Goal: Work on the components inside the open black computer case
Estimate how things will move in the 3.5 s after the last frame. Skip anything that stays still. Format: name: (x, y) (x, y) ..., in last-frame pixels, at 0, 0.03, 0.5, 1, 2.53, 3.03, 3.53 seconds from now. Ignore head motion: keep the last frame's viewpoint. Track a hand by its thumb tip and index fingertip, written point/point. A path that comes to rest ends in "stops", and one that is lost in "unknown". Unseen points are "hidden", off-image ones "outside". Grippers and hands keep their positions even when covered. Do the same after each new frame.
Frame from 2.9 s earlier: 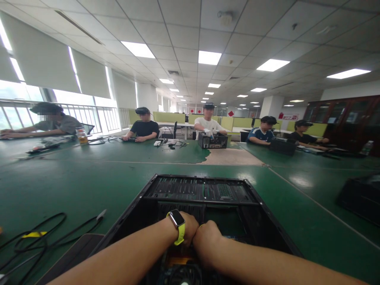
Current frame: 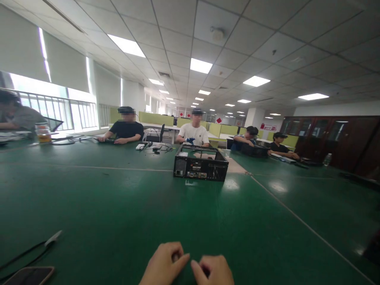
black computer case with yellow-labelled power supply: hidden hidden (363, 239) (363, 239) (363, 239) (201, 255) (197, 224)
left hand: (189, 251)/(183, 260) (185, 263)/(175, 278) unknown
right hand: (195, 257)/(199, 268) (194, 271)/outside unknown

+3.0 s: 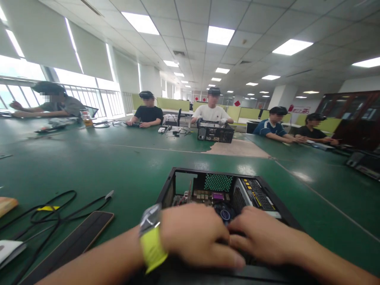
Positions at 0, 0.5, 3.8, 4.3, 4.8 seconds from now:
black computer case with yellow-labelled power supply: (223, 222) (219, 196) (274, 135) stops
black computer case with teal fan: hidden hidden (335, 220) (326, 230) (249, 241)
left hand: (236, 260)/(223, 264) (194, 207)/(201, 192) (207, 233)/(195, 247) (193, 207)/(180, 220) (243, 229)/(249, 227)
right hand: (230, 245)/(233, 249) (232, 208)/(226, 193) unknown

